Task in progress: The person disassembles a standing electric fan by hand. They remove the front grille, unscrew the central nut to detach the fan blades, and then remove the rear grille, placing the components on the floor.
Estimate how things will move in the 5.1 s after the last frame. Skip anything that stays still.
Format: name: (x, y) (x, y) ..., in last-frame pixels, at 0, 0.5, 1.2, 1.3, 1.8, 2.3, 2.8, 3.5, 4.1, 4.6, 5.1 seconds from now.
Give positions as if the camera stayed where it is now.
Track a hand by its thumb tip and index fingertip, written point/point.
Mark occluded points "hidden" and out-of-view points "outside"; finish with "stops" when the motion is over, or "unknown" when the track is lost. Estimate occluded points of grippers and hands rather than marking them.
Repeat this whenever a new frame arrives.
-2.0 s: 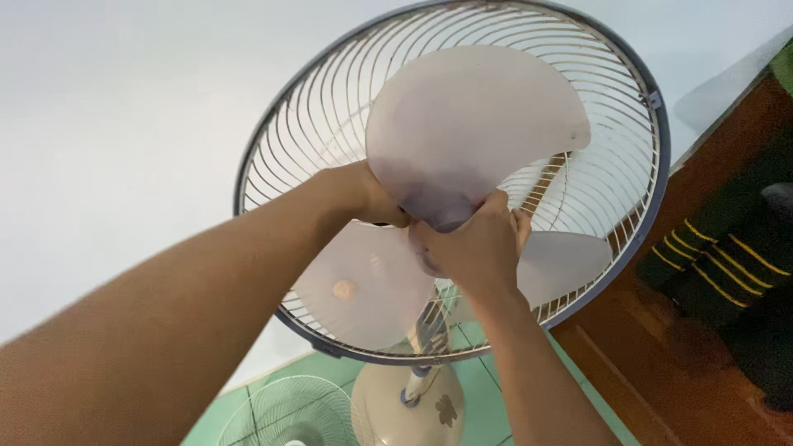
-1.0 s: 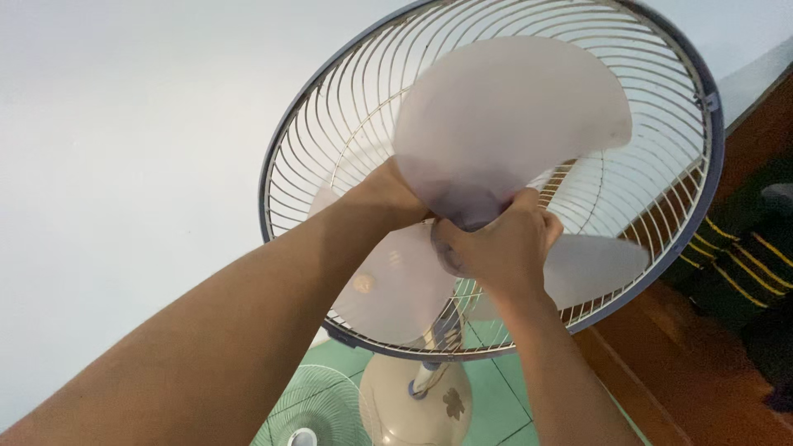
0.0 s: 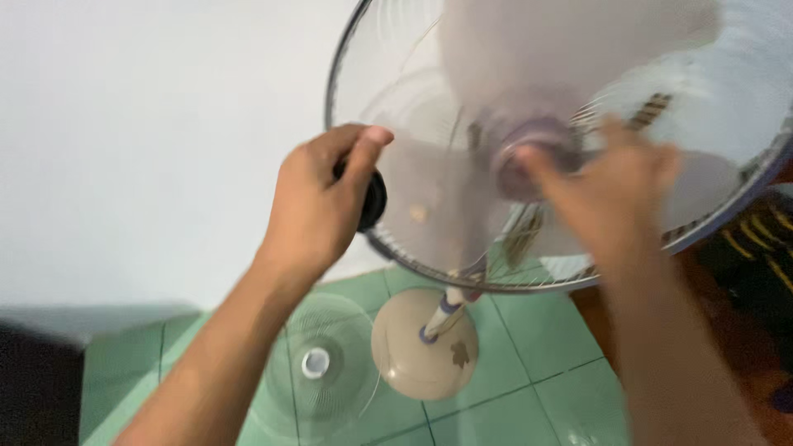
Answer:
black round blade nut: (368, 198) (270, 412) (332, 353) (339, 357) (342, 360) (338, 386) stops
translucent three-blade fan propeller: (530, 155) (460, 181) hidden hidden hidden hidden hidden (552, 143) (566, 121) (561, 141) (562, 147)
left hand: (383, 132)/(383, 146) (225, 361)/(271, 341) (264, 434)/(263, 429) outside outside outside (232, 429)/(233, 404) (535, 182)/(481, 111) (555, 169)/(504, 120) (570, 173)/(519, 135) (565, 167)/(518, 127)
right hand: (522, 154)/(609, 114) outside/(239, 379) (332, 367)/(327, 343) (339, 370)/(336, 347) (341, 370)/(338, 351) (362, 380)/(360, 361) (436, 397)/(439, 390) (619, 180)/(637, 171) (573, 157)/(612, 84) (565, 164)/(608, 109) (562, 168)/(605, 131)

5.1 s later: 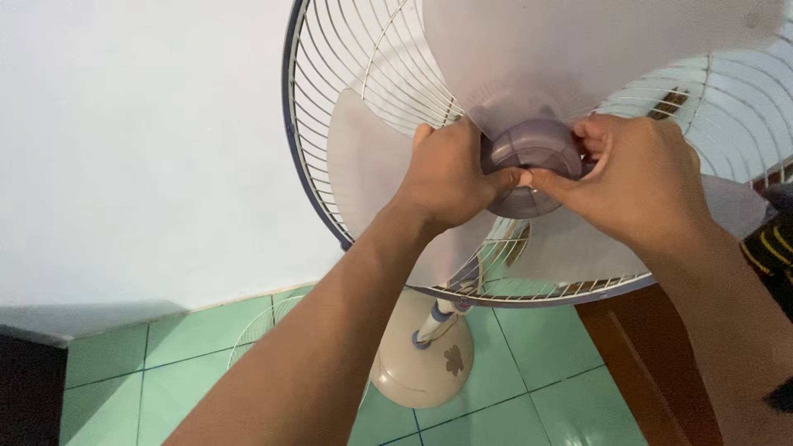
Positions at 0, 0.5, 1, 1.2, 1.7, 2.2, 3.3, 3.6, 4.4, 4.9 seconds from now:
translucent three-blade fan propeller: (530, 167) (532, 179) (540, 186) (525, 213) (458, 263) (311, 321) (260, 352) (280, 342) (305, 327) (310, 327)
left hand: (529, 187)/(493, 150) (519, 193)/(501, 150) (515, 205)/(507, 165) (508, 226)/(503, 178) (453, 244)/(430, 237) (281, 304)/(259, 322) outside outside outside outside
right hand: (528, 187)/(565, 156) (532, 198)/(571, 151) (544, 208)/(596, 152) (522, 231)/(573, 195) (568, 266)/(595, 211) (549, 352)/(540, 349) (365, 361)/(363, 358) (364, 356)/(363, 355) (373, 346)/(373, 345) (380, 350)/(382, 350)

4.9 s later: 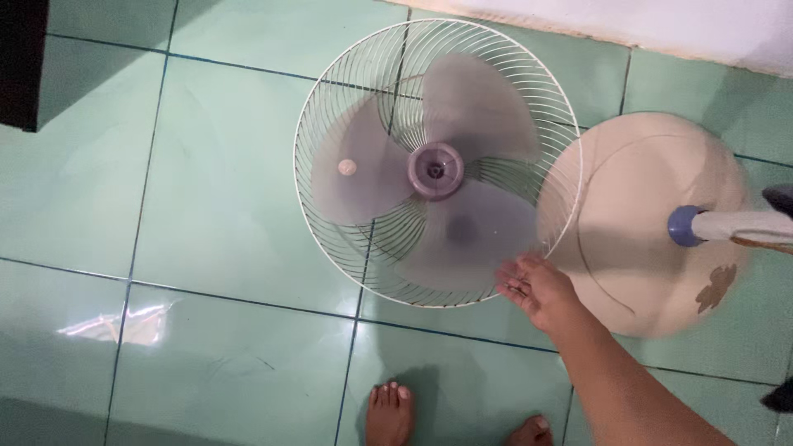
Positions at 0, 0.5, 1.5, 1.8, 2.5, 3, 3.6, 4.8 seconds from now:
left hand: (405, 392)/(395, 385) (391, 380)/(390, 365) unknown
right hand: (523, 264)/(516, 258) (532, 281)/(534, 272) unknown

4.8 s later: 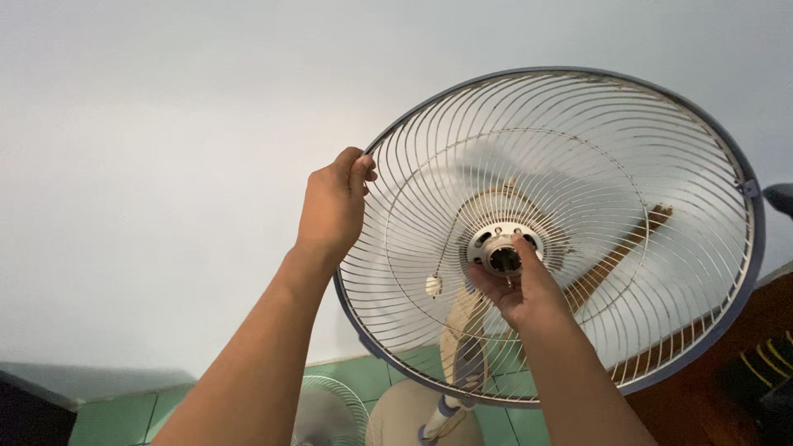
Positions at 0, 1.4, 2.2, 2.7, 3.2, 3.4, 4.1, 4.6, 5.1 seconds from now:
white plastic ring nut: (503, 258) (507, 258) (502, 256) (502, 250) (514, 255) (514, 254) (522, 265) stops
right hand: (518, 237)/(505, 252) (528, 235)/(494, 269) (510, 225)/(490, 257) (511, 223)/(504, 248) (492, 251)/(522, 240) (504, 247)/(527, 236) (500, 271)/(495, 236) (499, 274)/(499, 241) (498, 266)/(493, 233)

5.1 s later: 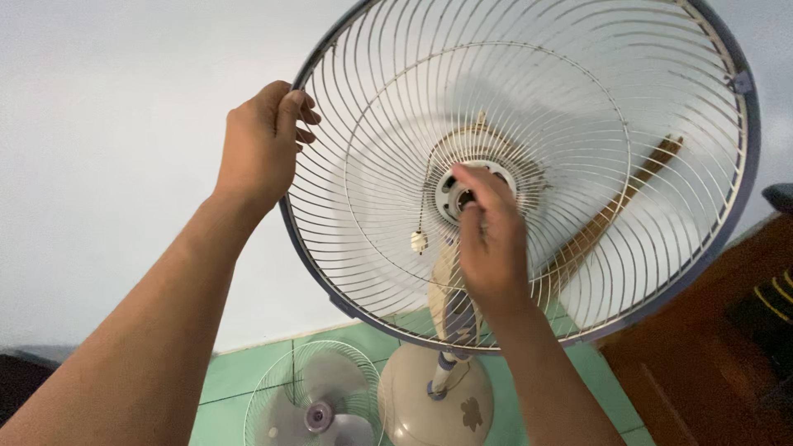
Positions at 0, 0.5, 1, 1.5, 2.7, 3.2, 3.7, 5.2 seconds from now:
white plastic ring nut: (472, 199) (474, 199) (478, 200) (503, 196) (497, 194) (502, 196) (490, 195) (363, 389)
left hand: (296, 92)/(312, 120) (293, 91)/(312, 117) (426, 183)/(420, 134) (474, 193)/(460, 184) (467, 185)/(458, 209) (473, 175)/(482, 205) (454, 177)/(489, 194) (339, 363)/(376, 388)
right hand: (467, 210)/(458, 173) (468, 204)/(460, 178) (506, 216)/(500, 199) (527, 204)/(515, 174) (515, 206)/(500, 180) (515, 203)/(500, 169) (705, 23)/outside (686, 234)/(683, 218)

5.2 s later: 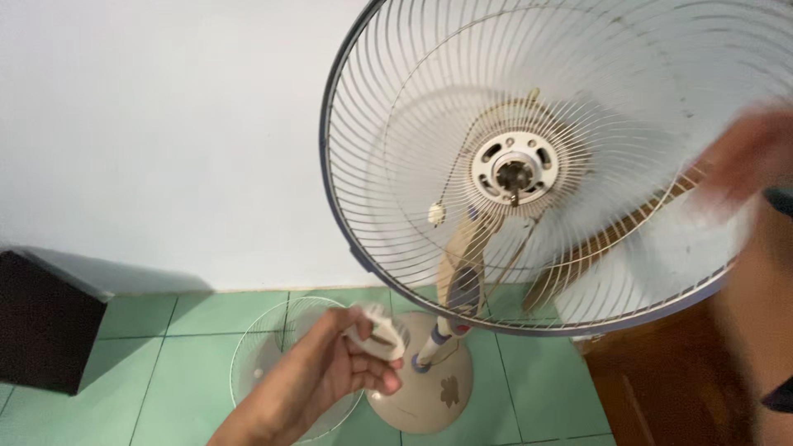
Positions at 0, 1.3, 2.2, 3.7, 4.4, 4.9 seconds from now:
white plastic ring nut: (377, 333) (336, 343) (348, 356) (308, 380) stops
left hand: (349, 309)/(382, 340) outside (312, 368)/(308, 362) (322, 221)/(337, 203) (359, 79)/(340, 52) (339, 65)/(348, 84)
right hand: (755, 233)/(756, 216) (340, 341)/(347, 335) (352, 353)/(357, 347) (475, 231)/(473, 207) (790, 127)/outside (750, 112)/(742, 105)

